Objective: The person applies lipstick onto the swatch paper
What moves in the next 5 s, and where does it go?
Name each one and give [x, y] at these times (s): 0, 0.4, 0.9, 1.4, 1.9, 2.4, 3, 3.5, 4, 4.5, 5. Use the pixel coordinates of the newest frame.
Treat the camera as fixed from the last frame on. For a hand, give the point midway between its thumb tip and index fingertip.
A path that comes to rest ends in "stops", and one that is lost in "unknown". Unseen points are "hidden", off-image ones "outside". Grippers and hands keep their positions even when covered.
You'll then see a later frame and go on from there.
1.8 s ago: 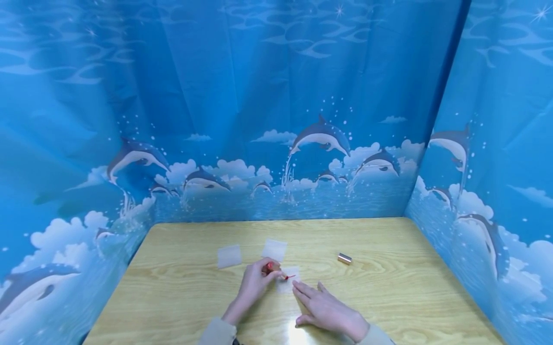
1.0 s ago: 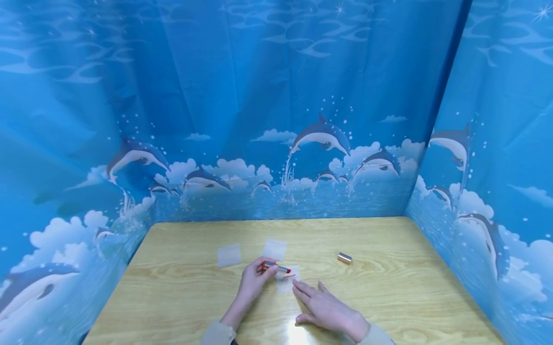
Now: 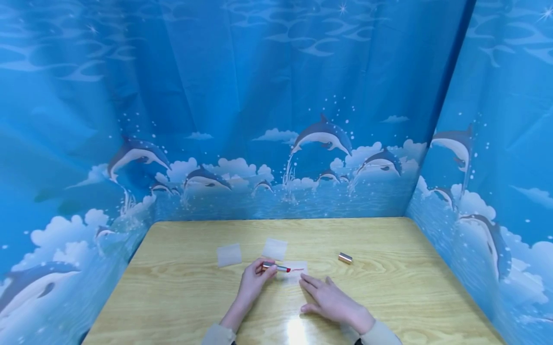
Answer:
red lipstick in metal tube: [276, 267] [275, 267] [275, 267] [274, 266] [273, 267] [269, 265] [261, 260] stops
translucent white swatch paper: [296, 272] [302, 265] [304, 257] [304, 253] stops
translucent white swatch paper: [275, 249] [275, 249] [275, 249] [275, 249] [275, 249] [275, 249] [275, 249] [275, 249] [276, 250] [280, 253] [283, 258]
left hand: [274, 266] [273, 265] [272, 265] [271, 265] [271, 265] [266, 263] [258, 259] stops
right hand: [300, 296] [304, 287] [305, 278] [306, 271] [306, 267] [292, 267] [278, 271] unknown

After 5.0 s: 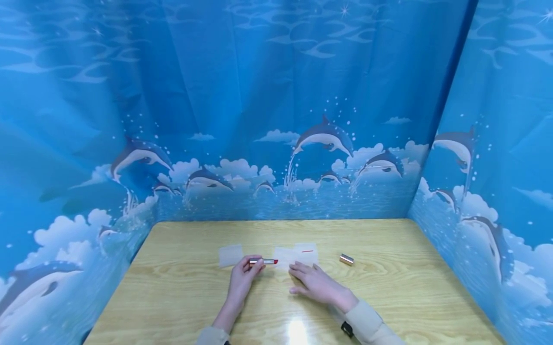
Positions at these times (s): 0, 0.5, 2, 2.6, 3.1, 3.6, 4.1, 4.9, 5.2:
red lipstick in metal tube: [264, 262] [265, 261] [275, 265] [282, 262] [285, 265] [288, 268] [290, 270] [286, 270] [282, 271]
translucent white swatch paper: [284, 259] [287, 263] [292, 274] stops
left hand: [261, 260] [262, 259] [273, 262] [280, 261] [285, 263] [288, 265] [291, 269] [288, 270] [285, 270]
right hand: [288, 280] [293, 286] [300, 299] [302, 303] stops

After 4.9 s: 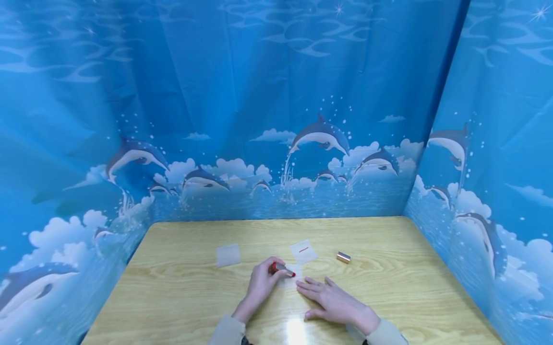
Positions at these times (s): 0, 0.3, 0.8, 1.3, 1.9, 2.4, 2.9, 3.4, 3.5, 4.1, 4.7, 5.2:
red lipstick in metal tube: [283, 269] [279, 270] [276, 270] [274, 271] [269, 262] [266, 261] [264, 261] [262, 261] [262, 261] [260, 260] [249, 254] [237, 255]
translucent white swatch paper: [290, 276] [290, 276] [290, 276] [290, 276] [290, 276] [290, 276] [286, 271] [283, 262] [282, 260] [282, 252] stops
left hand: [285, 269] [282, 269] [279, 269] [275, 270] [267, 261] [263, 260] [261, 260] [259, 260] [259, 260] [257, 258] [246, 253] [233, 254]
right hand: [300, 302] [300, 302] [300, 301] [299, 301] [299, 300] [298, 300] [292, 293] [288, 283] [288, 280] [287, 273] [278, 273] [259, 267]

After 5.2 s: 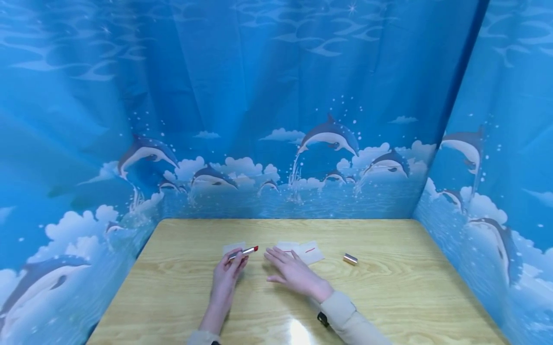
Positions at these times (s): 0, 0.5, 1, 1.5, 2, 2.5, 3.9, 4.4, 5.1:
red lipstick in metal tube: [244, 253] [232, 252] [227, 251] [227, 253] [229, 253] [232, 254] [237, 255] [243, 257] [263, 260]
translucent white swatch paper: [234, 248] [234, 248] [235, 254] [239, 257] [245, 262] [253, 268] [285, 278] [289, 279] [296, 281]
left hand: [240, 252] [227, 253] [222, 251] [223, 252] [224, 252] [228, 254] [233, 254] [239, 255] [260, 259]
right hand: [266, 266] [246, 265] [239, 269] [245, 273] [252, 279] [261, 286] [293, 296] unknown

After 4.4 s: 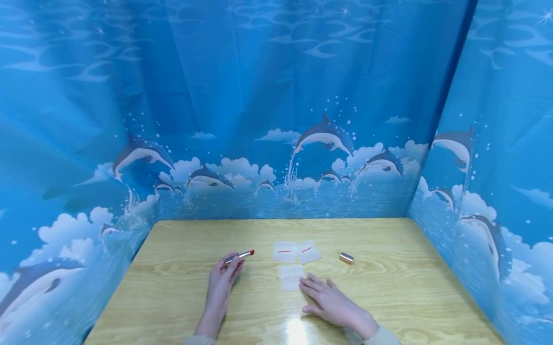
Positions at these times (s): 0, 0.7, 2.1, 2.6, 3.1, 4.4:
red lipstick in metal tube: [240, 257] [259, 260] [288, 268] [288, 270] [286, 271] [276, 262]
left hand: [236, 256] [257, 259] [288, 267] [290, 269] [289, 271] [275, 262]

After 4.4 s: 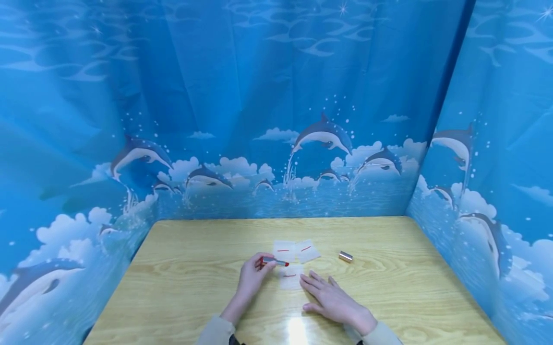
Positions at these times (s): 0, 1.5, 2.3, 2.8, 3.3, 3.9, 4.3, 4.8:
red lipstick in metal tube: [275, 262] [270, 257] [280, 254] [289, 257] [292, 259] stops
left hand: [274, 261] [266, 257] [275, 254] [282, 257] [292, 263] [294, 268] stops
right hand: [301, 294] [300, 283] [296, 261] [289, 257] stops

